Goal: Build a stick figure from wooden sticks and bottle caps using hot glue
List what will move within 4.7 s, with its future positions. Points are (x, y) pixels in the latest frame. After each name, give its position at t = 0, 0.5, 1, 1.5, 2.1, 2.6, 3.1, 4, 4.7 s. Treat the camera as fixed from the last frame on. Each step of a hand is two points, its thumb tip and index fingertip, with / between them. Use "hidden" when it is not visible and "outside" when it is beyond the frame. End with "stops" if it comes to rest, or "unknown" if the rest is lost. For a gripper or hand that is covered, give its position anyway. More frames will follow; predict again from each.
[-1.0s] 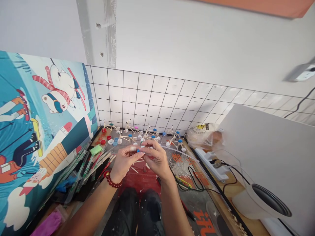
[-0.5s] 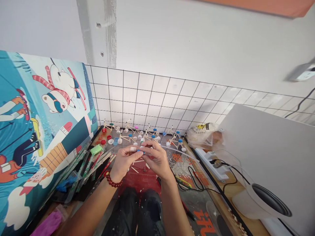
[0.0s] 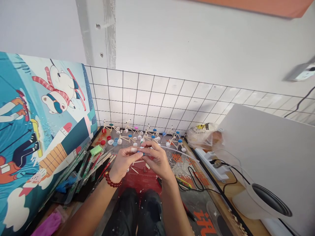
blue clay disc: (140, 150) (144, 148) (143, 149) (138, 145) (136, 144) (133, 143) (134, 143) (142, 147) (142, 149)
left hand: (145, 153)/(144, 152) (139, 148)/(140, 145) (142, 151)/(140, 146) (138, 146)/(137, 146) (135, 145)/(135, 145) (132, 142)/(134, 145) (133, 143)/(135, 144) (140, 149)/(139, 144) (140, 151)/(139, 148)
right hand: (143, 155)/(138, 150) (143, 152)/(142, 147) (143, 153)/(142, 146) (140, 154)/(140, 140) (135, 162)/(138, 139) (129, 165)/(135, 139) (129, 168)/(136, 138) (142, 151)/(140, 144) (141, 153)/(140, 146)

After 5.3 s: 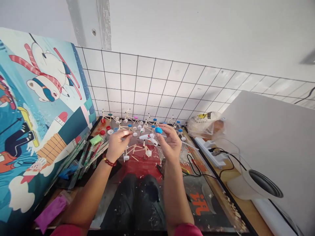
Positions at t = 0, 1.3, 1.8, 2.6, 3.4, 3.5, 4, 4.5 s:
blue clay disc: (158, 130) (163, 129) (162, 130) (175, 128) (171, 128) stops
wooden stick figure with white bottle-cap wheels: (138, 149) (139, 149) (141, 150) (146, 150) (145, 153) (145, 153) (141, 147) (140, 149)
left hand: (131, 135)/(133, 134) (134, 150)/(134, 149) (135, 153)/(134, 150) (145, 145)/(149, 151) (137, 139)/(135, 140) (136, 139)/(134, 139) (135, 142)/(133, 142) (134, 148)/(134, 133)
right hand: (157, 134)/(158, 129) (161, 133)/(162, 129) (160, 133)/(162, 129) (172, 132)/(174, 127) (169, 131)/(170, 128) stops

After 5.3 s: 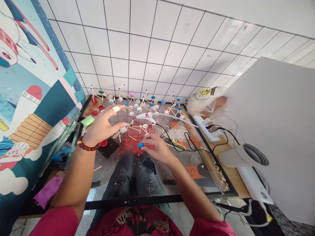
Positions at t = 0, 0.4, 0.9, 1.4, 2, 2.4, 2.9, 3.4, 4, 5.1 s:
left hand: (127, 123)/(126, 107) (127, 125)/(127, 115) (129, 130)/(128, 117) (135, 130)/(135, 124) (135, 129)/(133, 130) (136, 129)/(133, 130) (137, 130)/(134, 131) (136, 130)/(133, 131) (137, 131)/(134, 132) (138, 132)/(135, 134)
right hand: (141, 147)/(139, 144) (139, 152)/(138, 149) (149, 132)/(148, 131) (142, 130)/(142, 132) (143, 130)/(138, 132) (142, 131)/(139, 132) (144, 130)/(140, 133) (143, 133)/(141, 133) (141, 133)/(139, 135) (144, 131)/(139, 131)

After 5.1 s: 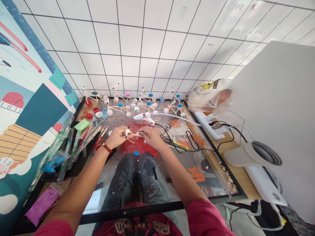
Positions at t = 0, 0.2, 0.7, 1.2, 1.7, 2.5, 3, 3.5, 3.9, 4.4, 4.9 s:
left hand: (135, 135)/(133, 137) (135, 135)/(133, 137) (135, 135)/(132, 136) (133, 134)/(131, 134) (135, 133)/(131, 134) (129, 137)/(128, 128) (124, 141)/(127, 127) (125, 140)/(127, 129) (126, 140)/(127, 128) (126, 141)/(126, 125) (114, 142)/(116, 131)
right hand: (141, 133)/(137, 134) (143, 133)/(138, 134) (142, 133)/(137, 134) (139, 135)/(135, 130) (139, 134)/(135, 132) (138, 137)/(135, 130) (137, 134)/(134, 131) (138, 133)/(135, 132) (139, 133)/(135, 132) (138, 136)/(137, 124) (150, 144)/(146, 143)

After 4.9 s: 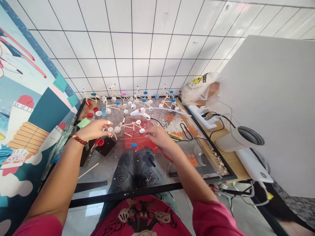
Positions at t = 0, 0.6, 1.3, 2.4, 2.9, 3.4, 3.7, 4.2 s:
blue clay disc: (134, 145) (134, 145) (131, 150) (125, 132) (125, 133) (104, 126) (109, 129) (115, 132)
left hand: (113, 135)/(115, 126) (131, 147)/(131, 144) (134, 151)/(134, 151) (126, 133)/(125, 131) (127, 135)/(126, 132) (113, 127)/(112, 120) (120, 132)/(123, 121) (124, 136)/(124, 125)
right hand: (146, 135)/(142, 135) (134, 147)/(131, 144) (134, 151)/(127, 148) (143, 134)/(141, 130) (141, 136)/(141, 129) (143, 136)/(142, 129) (144, 135)/(141, 130) (142, 135)/(140, 132)

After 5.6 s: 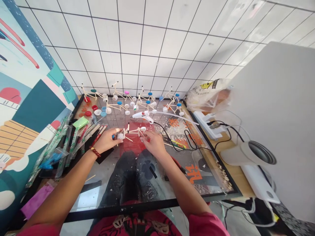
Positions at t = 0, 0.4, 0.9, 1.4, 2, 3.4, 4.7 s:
blue clay disc: (114, 136) (114, 137) (114, 137) (115, 137) (117, 152) (116, 153) (113, 153)
wooden stick figure with white bottle-cap wheels: (133, 132) (133, 132) (133, 132) (133, 133) (133, 135) (132, 149) (132, 146)
left hand: (123, 140)/(124, 131) (123, 140)/(124, 131) (124, 140)/(124, 131) (124, 141)/(124, 130) (111, 144)/(118, 137) (127, 151)/(127, 151) (125, 162)/(124, 140)
right hand: (142, 138)/(141, 135) (141, 136)/(139, 133) (142, 134)/(139, 135) (141, 135)/(139, 131) (141, 148)/(139, 145) (138, 153)/(137, 147) (141, 154)/(141, 142)

